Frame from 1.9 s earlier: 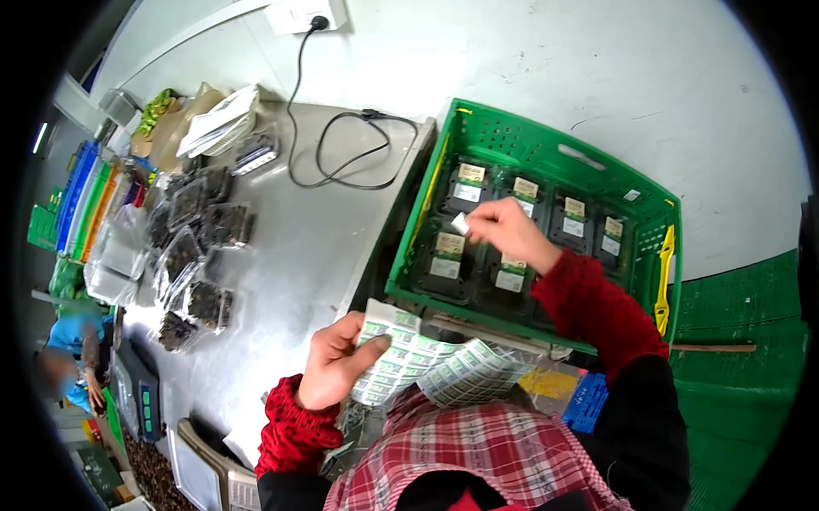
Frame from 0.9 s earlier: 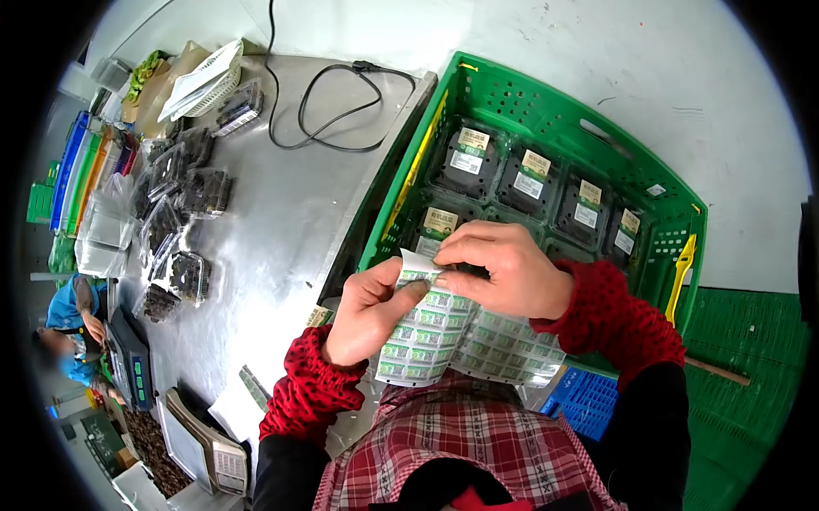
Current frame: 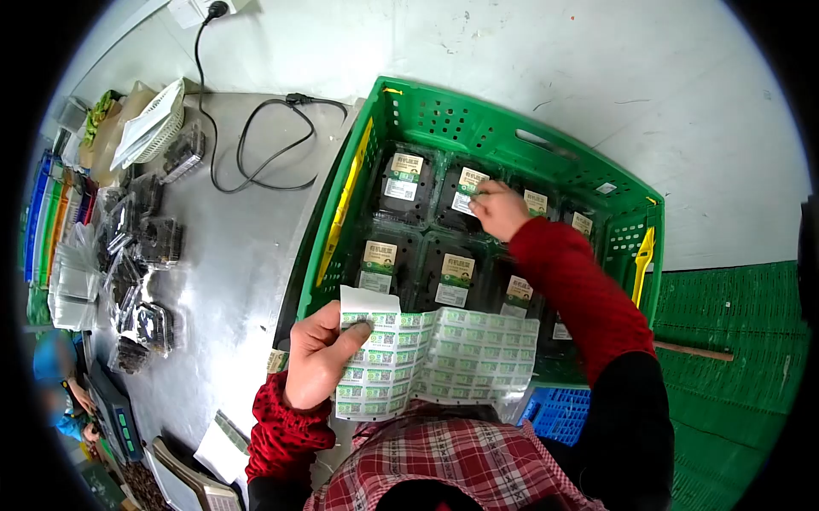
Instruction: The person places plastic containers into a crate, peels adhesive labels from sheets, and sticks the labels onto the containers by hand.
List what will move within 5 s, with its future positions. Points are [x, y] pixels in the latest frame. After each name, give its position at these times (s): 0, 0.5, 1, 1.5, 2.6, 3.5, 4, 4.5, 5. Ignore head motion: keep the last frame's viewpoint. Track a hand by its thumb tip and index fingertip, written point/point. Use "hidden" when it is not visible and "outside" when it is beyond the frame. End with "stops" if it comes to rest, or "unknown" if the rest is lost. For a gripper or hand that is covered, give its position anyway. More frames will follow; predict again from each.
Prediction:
sheet of small green stickers: [433, 358] [410, 378] [428, 416] [464, 412] [494, 389] [495, 359] [486, 356] [497, 358] [500, 363]
left hand: [365, 329]/[378, 308] [287, 341]/[252, 292] [419, 386]/[422, 383] [455, 388]/[464, 381] [500, 344]/[505, 350] [486, 310]/[491, 319] [485, 306]/[486, 315] [485, 321]/[486, 324] [494, 324]/[494, 326]
right hand: [473, 205]/[476, 198] [473, 369]/[460, 350] [464, 387]/[465, 353] [478, 388]/[477, 378] [514, 346]/[517, 343] [534, 207]/[534, 207] [513, 317]/[511, 294] [521, 329]/[519, 315] [524, 335]/[526, 317]

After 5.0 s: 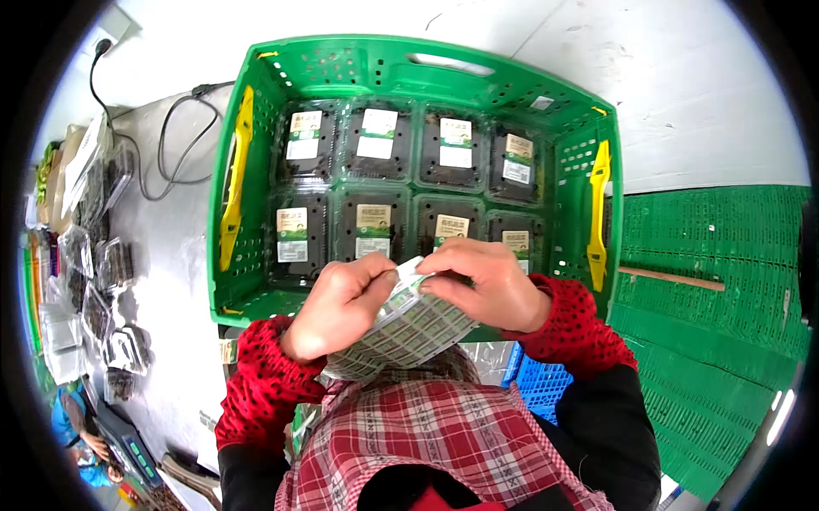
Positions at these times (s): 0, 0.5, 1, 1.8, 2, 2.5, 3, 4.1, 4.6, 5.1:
sheet of small green stickers: [403, 326] [407, 324] [396, 314] [405, 319] [394, 321] [389, 322] [400, 320] [378, 323] [365, 328] [345, 331]
left hand: [390, 280]/[394, 281] [394, 279]/[397, 282] [379, 270]/[380, 276] [381, 301]/[383, 305] [380, 314]/[381, 316] [364, 305]/[367, 312] [364, 306]/[368, 309] [306, 335]/[311, 342] [292, 340]/[300, 345] [249, 345]/[259, 353]
right hand: [428, 289]/[422, 267] [431, 288]/[430, 270] [527, 157]/[526, 156] [434, 320]/[429, 298] [432, 337]/[422, 318] [526, 255]/[527, 253] [432, 330]/[434, 307] [397, 327]/[402, 312] [376, 367]/[362, 362] [385, 218]/[395, 212]

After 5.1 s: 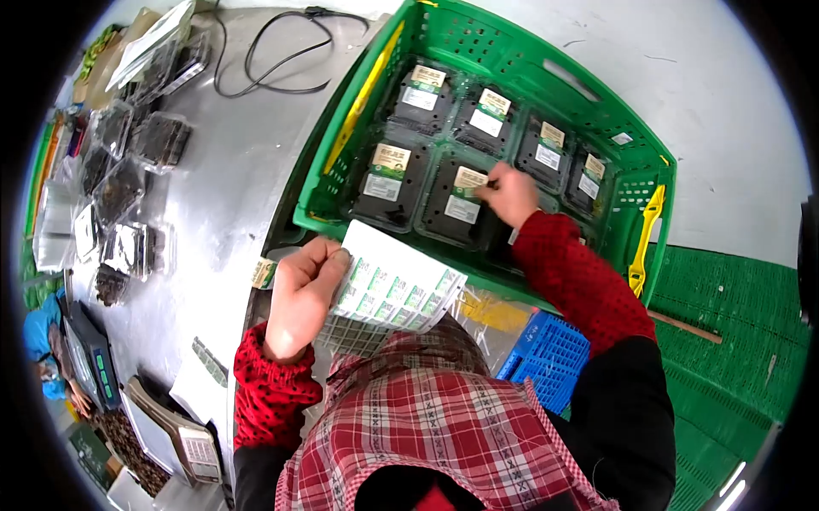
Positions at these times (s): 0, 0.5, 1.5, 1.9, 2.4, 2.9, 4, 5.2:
sheet of small green stickers: [390, 287] [391, 280] [361, 285] [416, 252] [483, 333] [400, 257] stops
clear container of dark mushrooms: [132, 249] [132, 249] [132, 249] [132, 249] [132, 249] [126, 251] [145, 297] [145, 297]
clear container of dark mushrooms: [160, 139] [160, 139] [160, 139] [160, 139] [160, 139] [152, 153] [151, 244] [563, 149]
clear container of dark mushrooms: [119, 190] [119, 190] [119, 190] [119, 190] [119, 190] [119, 190] [144, 207] [616, 145]
clear container of dark mushrooms: [110, 285] [110, 285] [110, 285] [110, 285] [110, 285] [110, 285] [125, 301] [489, 97]
left hand: [343, 256]/[349, 268] [336, 245]/[339, 260] [271, 266]/[282, 276] [197, 421]/[193, 411] [117, 478]/[107, 477] [128, 254]/[118, 273] [107, 313]/[112, 323] [478, 56]/[475, 73]
right hand: [482, 186]/[490, 184] [436, 289]/[427, 266] [392, 164]/[393, 163] [407, 154]/[415, 148] [180, 187]/[182, 168] [160, 154]/[177, 128] [146, 210]/[154, 198] [626, 166]/[610, 142]

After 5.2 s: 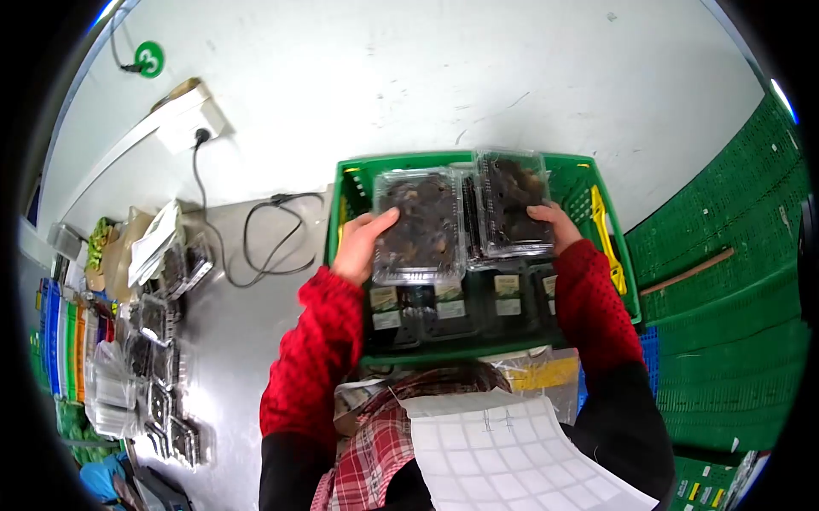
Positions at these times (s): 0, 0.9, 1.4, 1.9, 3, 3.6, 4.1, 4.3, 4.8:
clear container of dark mushrooms: [484, 230] [503, 224] stops
clear container of dark mushrooms: [514, 202] [552, 211] hidden hidden hidden hidden hidden hidden hidden
clear container of dark mushrooms: [418, 226] [390, 222] hidden hidden hidden hidden hidden hidden hidden
clear container of dark mushrooms: hidden hidden [184, 441] [184, 441] [184, 441] [188, 443] [166, 429] [192, 386] [205, 367]
clear container of dark mushrooms: [158, 365] [158, 365] [158, 365] [161, 367] [199, 372] [209, 379] [209, 379] [209, 379] hidden
clear container of dark mushrooms: [156, 318] [156, 318] [156, 318] [156, 323] [211, 338] [228, 357] stops
clear container of dark mushrooms: [185, 267] [185, 267] [185, 267] [185, 267] [185, 267] [202, 288] [190, 306] [199, 351] [211, 333]
left hand: [391, 211]/[398, 220] [403, 233]/[391, 236] [217, 390]/[199, 388] [178, 371]/[160, 372] [190, 382]/[175, 373] [174, 441]/[170, 459] [161, 449]/[166, 453] [187, 403]/[191, 415] [188, 374]/[182, 386]
right hand: [529, 211]/[514, 200] [544, 210]/[566, 201] [225, 315]/[202, 286] [172, 351]/[152, 330] [203, 329]/[212, 319] [206, 281]/[205, 253] [205, 298]/[208, 292] [210, 345]/[214, 342] [220, 326]/[222, 324]

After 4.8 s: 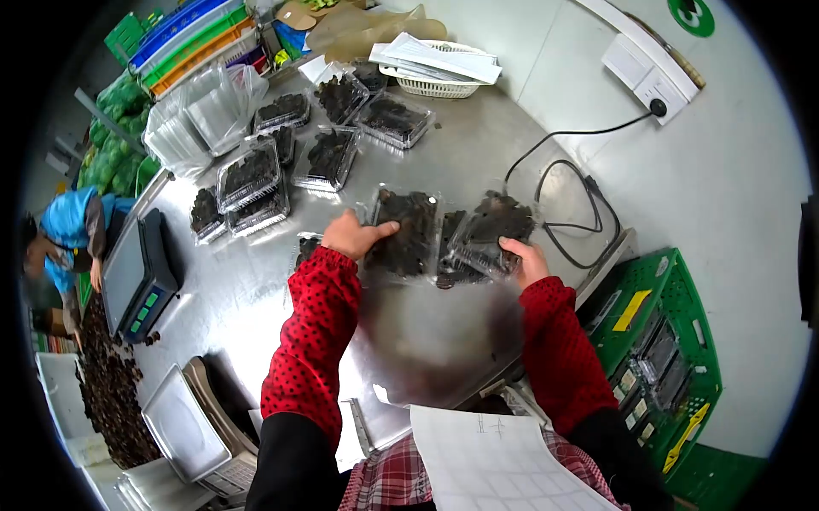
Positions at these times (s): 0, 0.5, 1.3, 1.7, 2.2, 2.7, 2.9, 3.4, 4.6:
strip of product labels: hidden hidden hidden hidden hidden hidden hidden [507, 405] [648, 440]
clear container of dark mushrooms: [404, 233] [403, 303] [629, 392] [628, 378] [622, 375] [607, 366] stops
clear container of dark mushrooms: hidden hidden [632, 412] [632, 398] [632, 398] [626, 395] stops
clear container of dark mushrooms: [458, 252] [458, 252] [458, 252] [458, 252] [636, 416] [645, 418] stops
clear container of dark mushrooms: [493, 235] [500, 326] [659, 427] [663, 443] [660, 434] stops
left hand: [392, 226]/[345, 217] [381, 296]/[386, 294] [652, 387]/[630, 378] [639, 368]/[633, 357] [640, 369]/[629, 339] [604, 360]/[617, 344] [647, 403]/[657, 391] [488, 400]/[480, 392] [603, 429]/[607, 421]
right hand: [504, 240]/[499, 235] [514, 341]/[503, 328] [662, 433]/[654, 426] [671, 446]/[662, 440] [661, 422]/[671, 411] [620, 422]/[627, 401] [670, 413]/[684, 405] [660, 401]/[677, 391] [628, 367]/[644, 349]

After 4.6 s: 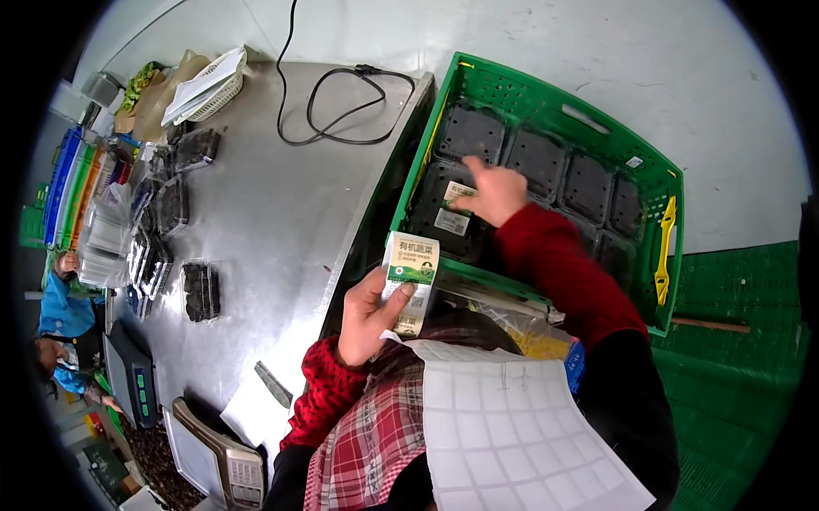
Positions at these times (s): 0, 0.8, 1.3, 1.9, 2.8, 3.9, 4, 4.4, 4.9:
strip of product labels: [409, 278] [423, 228] [459, 252] [498, 248] [510, 296] [582, 293] [589, 303] [630, 286] [599, 284]
green and white product label: [412, 268] [470, 132] stops
green and white product label: hidden [425, 218] [458, 243] [540, 152] stops
green and white product label: hidden hidden hidden [493, 239] [529, 236] stops
green and white product label: hidden hidden hidden hidden [490, 282] [586, 248] stops
green and white product label: hidden hidden hidden hidden hidden [607, 291] [614, 295] [655, 276] [667, 255]
left hand: [409, 289]/[416, 276] [419, 242]/[426, 240] [459, 260]/[467, 241] [494, 267]/[493, 258] [502, 316]/[501, 303] [577, 306]/[586, 290] [584, 307]/[590, 296] [611, 293]/[619, 270] [592, 298]/[589, 298]
right hand: [456, 201]/[471, 171] [472, 135]/[479, 114] [474, 245]/[471, 233] [544, 156]/[558, 127] [529, 229]/[546, 199] [595, 290]/[591, 278] [602, 298]/[602, 287] [649, 266]/[650, 262] [663, 245]/[668, 239]

